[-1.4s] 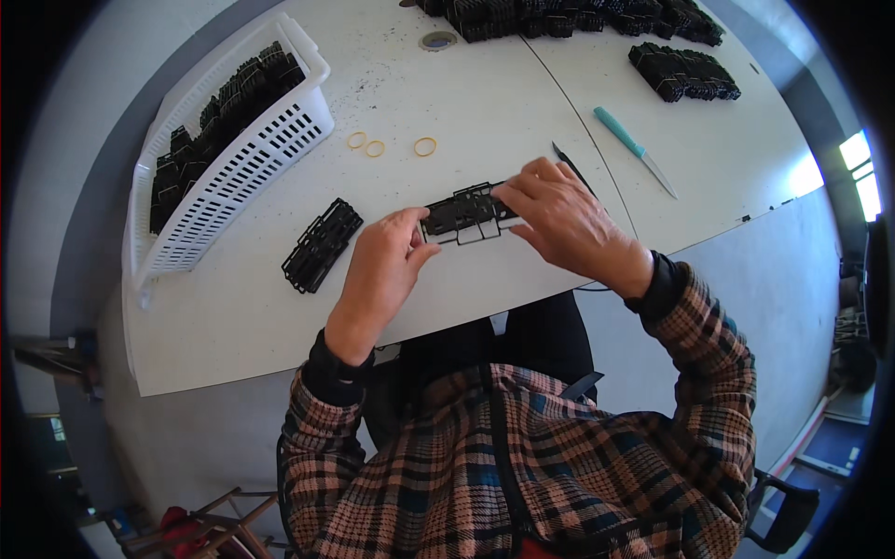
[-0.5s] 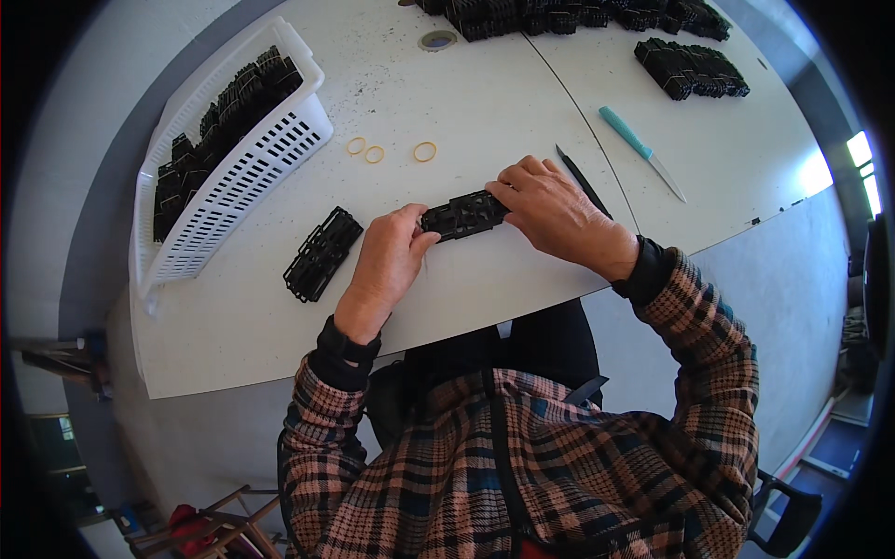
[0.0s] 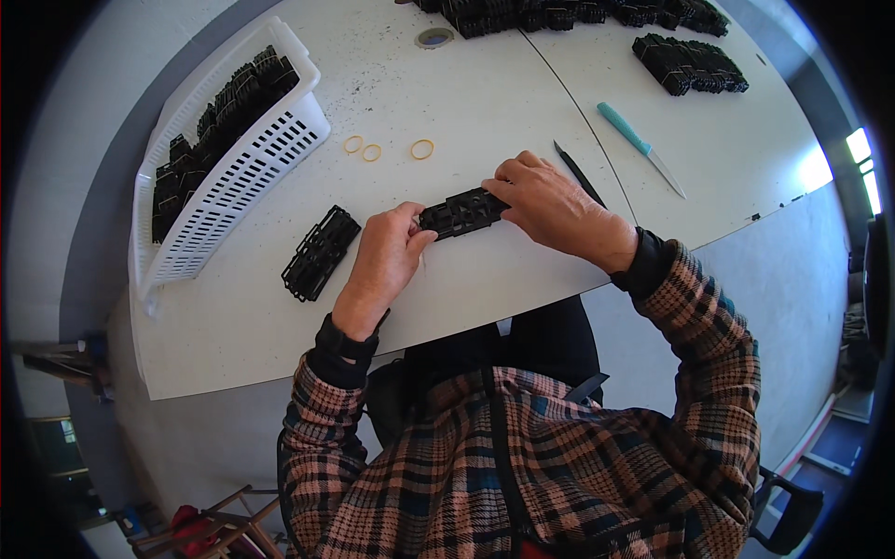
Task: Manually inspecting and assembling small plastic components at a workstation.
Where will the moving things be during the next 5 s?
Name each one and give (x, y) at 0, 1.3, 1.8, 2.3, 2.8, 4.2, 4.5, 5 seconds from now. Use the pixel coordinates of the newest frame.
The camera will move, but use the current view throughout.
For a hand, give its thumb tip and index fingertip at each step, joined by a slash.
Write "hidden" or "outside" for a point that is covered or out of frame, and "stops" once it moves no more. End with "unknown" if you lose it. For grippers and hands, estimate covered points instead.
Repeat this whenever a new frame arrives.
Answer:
left hand: (432, 238)/(423, 215) (436, 240)/(426, 215) (434, 238)/(423, 212) (427, 245)/(408, 208) (515, 367)/(509, 349) (532, 355)/(535, 348) (540, 353)/(542, 349) (522, 351)/(520, 350)
right hand: (509, 214)/(492, 185) (509, 211)/(497, 181) (509, 212)/(496, 183) (512, 216)/(496, 176) (481, 232)/(458, 186) (453, 248)/(440, 181) (455, 259)/(440, 183) (448, 240)/(434, 157)

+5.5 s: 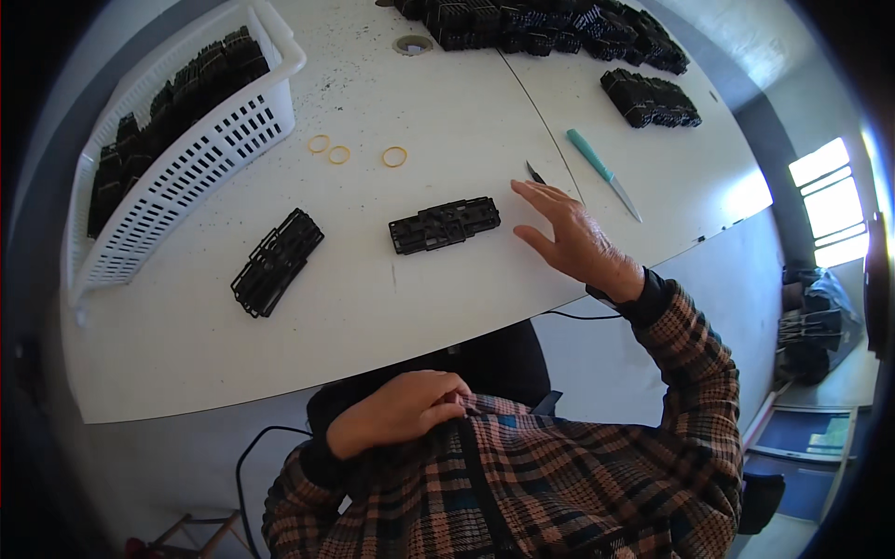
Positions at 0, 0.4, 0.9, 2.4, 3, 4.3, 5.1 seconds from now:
black plastic frame with cutouts: (277, 261) (277, 261) (277, 261) (277, 261) (277, 266) (344, 272) (436, 307)
left hand: (460, 408)/(462, 393) (410, 263)/(400, 208) (421, 252)/(410, 211) (480, 402)/(479, 371) (463, 393)/(461, 360) (434, 381)/(437, 359) (388, 314)/(388, 322)
right hand: (523, 230)/(516, 179) (489, 232)/(476, 181) (480, 229)/(473, 197) (335, 257)/(302, 214) (314, 263)/(287, 229) (390, 293)/(373, 238) (486, 335)/(500, 254)

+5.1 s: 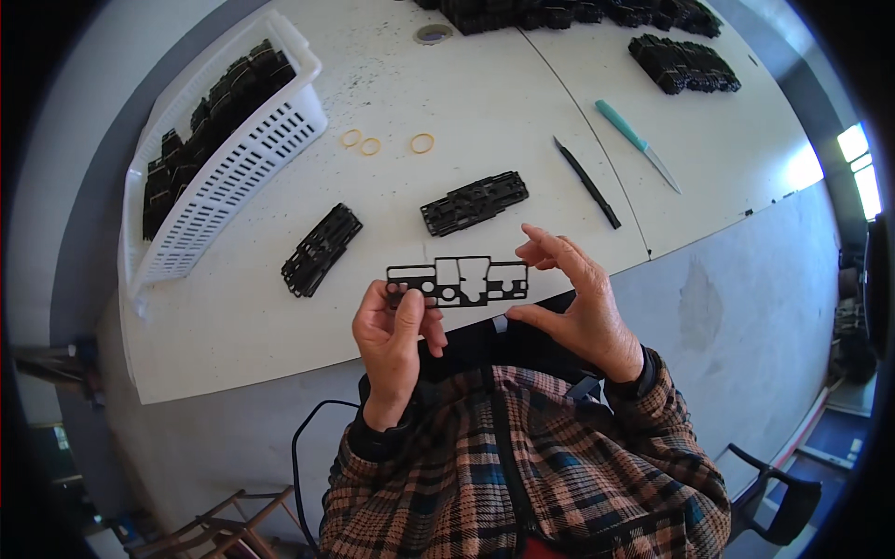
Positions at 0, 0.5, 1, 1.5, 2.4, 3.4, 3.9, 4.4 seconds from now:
black plastic frame with cutouts: (457, 282) (479, 271) (495, 281) (506, 280) (495, 268) (510, 264) stops
black craft knife: (589, 183) (589, 183) (589, 183) (589, 183) (616, 222) (555, 266) (552, 261) (548, 261)
left hand: (414, 290)/(416, 298) (431, 276)/(433, 289) (477, 289)/(459, 265) (488, 300)/(478, 290) (479, 286)/(470, 290) (495, 284)/(484, 285) (500, 289)/(489, 291) (495, 285)/(487, 283)
right hand: (512, 310)/(520, 229) (539, 289)/(531, 273) (551, 267)/(540, 291) (595, 216)/(599, 216) (632, 245)/(612, 237) (582, 302)/(564, 260) (584, 305)/(560, 256) (581, 304)/(556, 254)

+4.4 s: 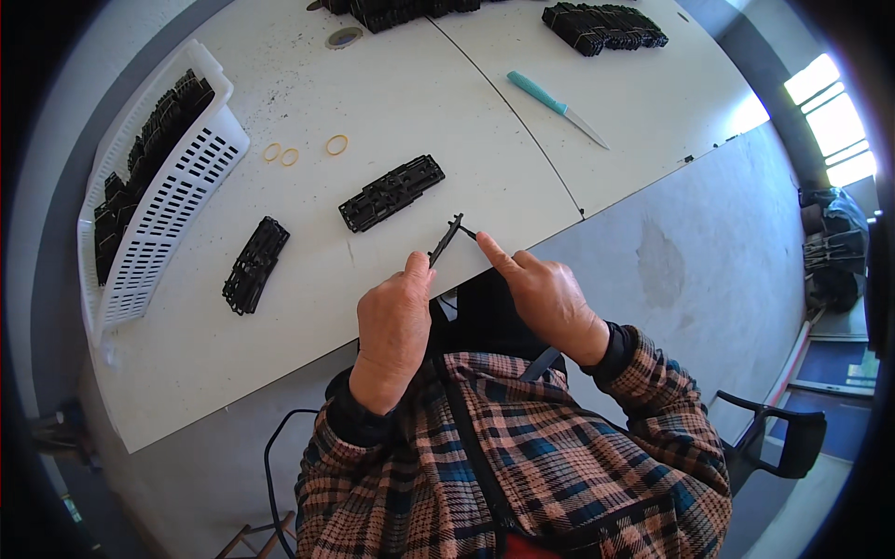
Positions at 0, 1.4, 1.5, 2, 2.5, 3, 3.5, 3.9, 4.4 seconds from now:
black craft knife: (477, 239) (477, 235) (477, 235) (480, 252) (478, 267) (462, 268) (458, 266) (457, 267) (465, 265)
left hand: (427, 271)/(418, 271) (425, 272)/(422, 267) (426, 272)/(424, 267) (419, 257)/(411, 250) (430, 220)/(413, 228) (441, 225)/(420, 233) stops
right hand: (521, 277)/(484, 231) (520, 276)/(490, 232) (518, 276)/(490, 232) (505, 281)/(484, 241) (506, 295)/(484, 260) (499, 308)/(469, 265) (502, 307)/(468, 263) (500, 309)/(465, 265) (507, 309)/(473, 263)

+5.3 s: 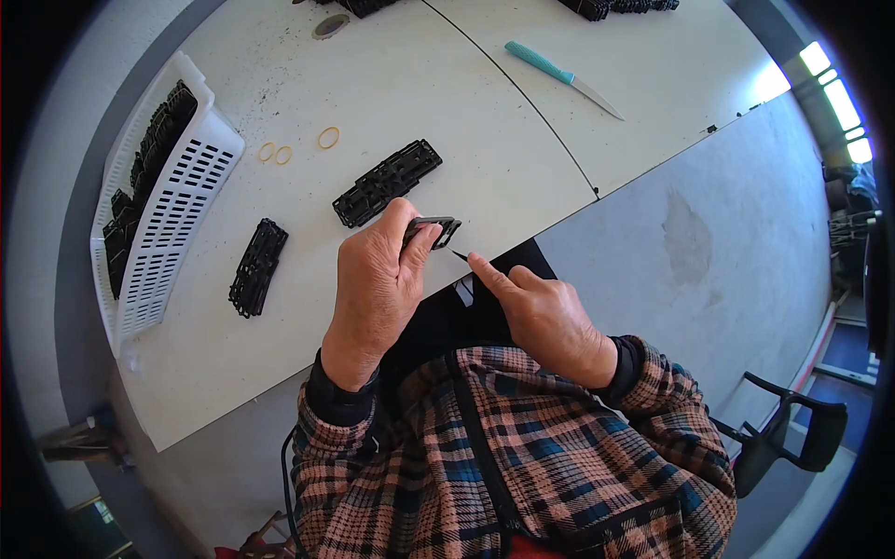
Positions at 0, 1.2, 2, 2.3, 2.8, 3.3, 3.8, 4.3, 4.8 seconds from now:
black plastic frame with cutouts: (429, 232) (420, 243) (383, 253) (386, 262) (392, 274) (385, 286) (376, 276) (396, 252) (407, 247)
black craft knife: (464, 257) (462, 258) (504, 194) (512, 151) (503, 145) (503, 145) (503, 145) (519, 141) (489, 265)
left hand: (437, 227)/(415, 233) (424, 241)/(406, 247) (365, 243)/(364, 258) (360, 254)/(362, 272) (351, 270)/(356, 284) (342, 280)/(353, 292) (352, 269)/(355, 283) (394, 239)/(382, 256) (408, 234)/(393, 250)
right hand: (520, 299)/(474, 254) (515, 296)/(473, 256) (533, 223)/(513, 189) (532, 166)/(517, 133) (452, 286)/(442, 274) (439, 294)/(429, 287) (498, 203)/(501, 185) (537, 152)/(535, 135) (525, 282)/(497, 247)

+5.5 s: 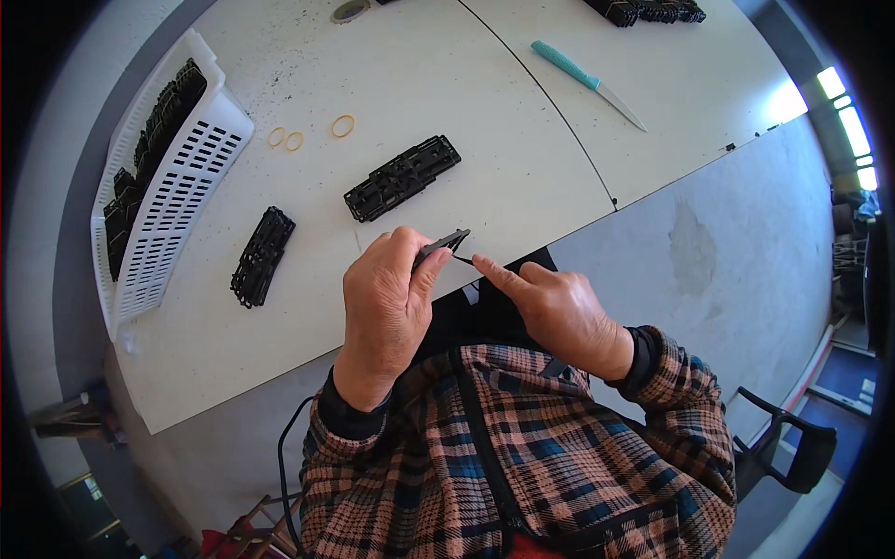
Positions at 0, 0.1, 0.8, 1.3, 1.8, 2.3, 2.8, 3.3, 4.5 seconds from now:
black plastic frame with cutouts: (438, 249) (438, 248) (444, 250) (411, 256) (385, 265) (391, 257) (418, 217) (433, 211) (461, 240)
black craft knife: (470, 261) (469, 260) (474, 264) (494, 255) (535, 129) (541, 136) stops
left hand: (444, 249)/(423, 253) (446, 250)/(424, 254) (453, 256)/(431, 254) (410, 249)/(394, 260) (353, 257)/(359, 270) (349, 250)/(361, 260) (330, 243)/(361, 229) (359, 240)/(376, 237) (419, 277)/(411, 248)
right hand: (525, 293)/(478, 256) (525, 294)/(477, 256) (529, 306)/(485, 262) (533, 285)/(504, 245) (561, 151)/(547, 112) (459, 251)/(443, 250) (489, 199)/(469, 218) (503, 195)/(483, 213) (536, 203)/(510, 230)

